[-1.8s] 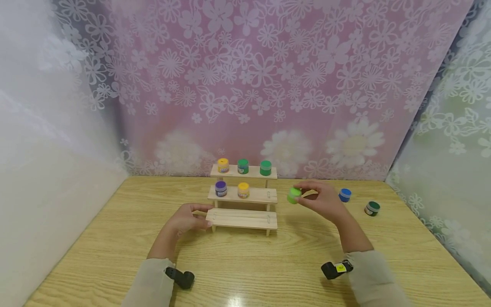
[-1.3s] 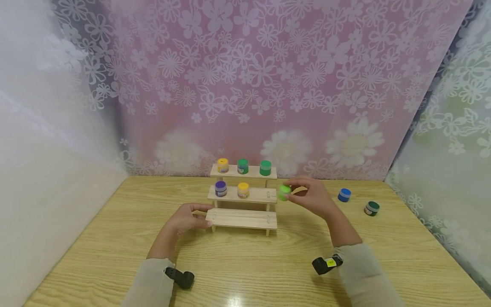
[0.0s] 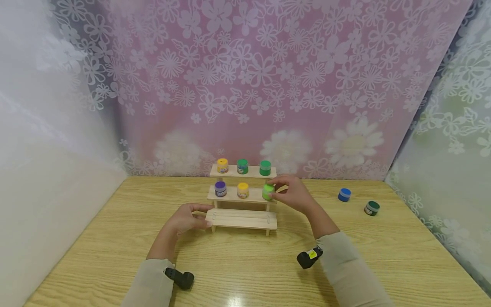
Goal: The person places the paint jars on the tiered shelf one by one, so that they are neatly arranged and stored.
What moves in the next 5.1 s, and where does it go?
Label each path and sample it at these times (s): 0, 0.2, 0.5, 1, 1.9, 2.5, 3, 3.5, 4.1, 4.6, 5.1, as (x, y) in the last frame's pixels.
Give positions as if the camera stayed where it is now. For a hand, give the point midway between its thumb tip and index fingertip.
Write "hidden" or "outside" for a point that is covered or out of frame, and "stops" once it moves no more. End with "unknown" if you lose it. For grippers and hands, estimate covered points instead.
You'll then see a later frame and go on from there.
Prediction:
right hand: (272, 190) (272, 190) (273, 190) (281, 189) (299, 191) (314, 190) (328, 190) (344, 192) (363, 195) (371, 196) (375, 201)

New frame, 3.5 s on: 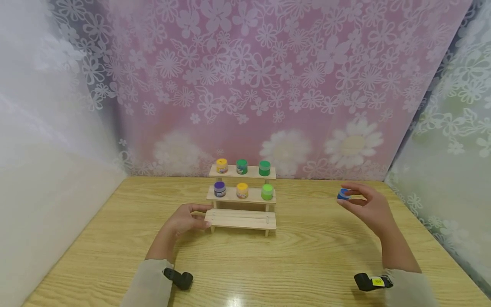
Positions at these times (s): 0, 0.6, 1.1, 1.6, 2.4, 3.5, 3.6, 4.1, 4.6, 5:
dark green paint jar: (371, 208) (371, 208) (371, 208) (371, 208) (372, 209) (368, 206) (366, 204) (358, 198) (349, 196) (341, 198)
right hand: (344, 192) (363, 196) (370, 196) (374, 201) (373, 204) (369, 202) (367, 200) (360, 196) (351, 194) (343, 196)

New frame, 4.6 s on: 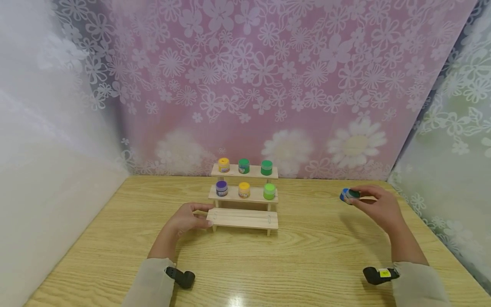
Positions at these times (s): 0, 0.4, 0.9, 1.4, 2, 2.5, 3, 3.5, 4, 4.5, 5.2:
dark green paint jar: (351, 196) (343, 198) (331, 200) (317, 201) (297, 204) (277, 204) (261, 206) (248, 208) (237, 212) (231, 215) (231, 214)
right hand: (353, 194) (346, 196) (335, 198) (322, 201) (302, 203) (282, 205) (265, 205) (251, 208) (240, 211) stops

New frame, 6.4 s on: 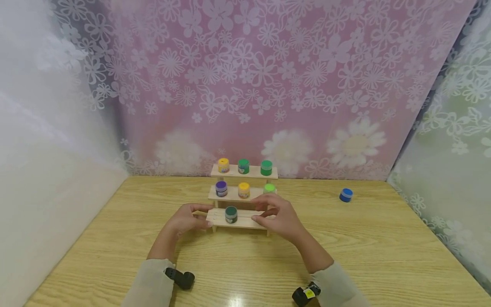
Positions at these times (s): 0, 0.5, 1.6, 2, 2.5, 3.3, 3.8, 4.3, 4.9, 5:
right hand: (258, 210) (272, 205) (311, 194) (324, 192) (336, 192) (350, 192) (348, 192) (346, 193) (343, 192) (342, 192)

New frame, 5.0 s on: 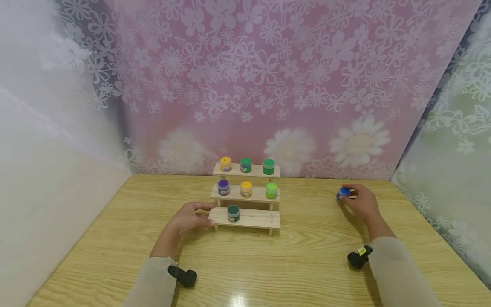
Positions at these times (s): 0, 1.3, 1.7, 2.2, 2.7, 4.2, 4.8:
blue paint jar: (343, 194) (326, 195) (322, 196) (311, 201) (297, 204) (262, 217) (259, 216)
right hand: (345, 191) (328, 192) (323, 194) (313, 198) (298, 204) (263, 215) (261, 215)

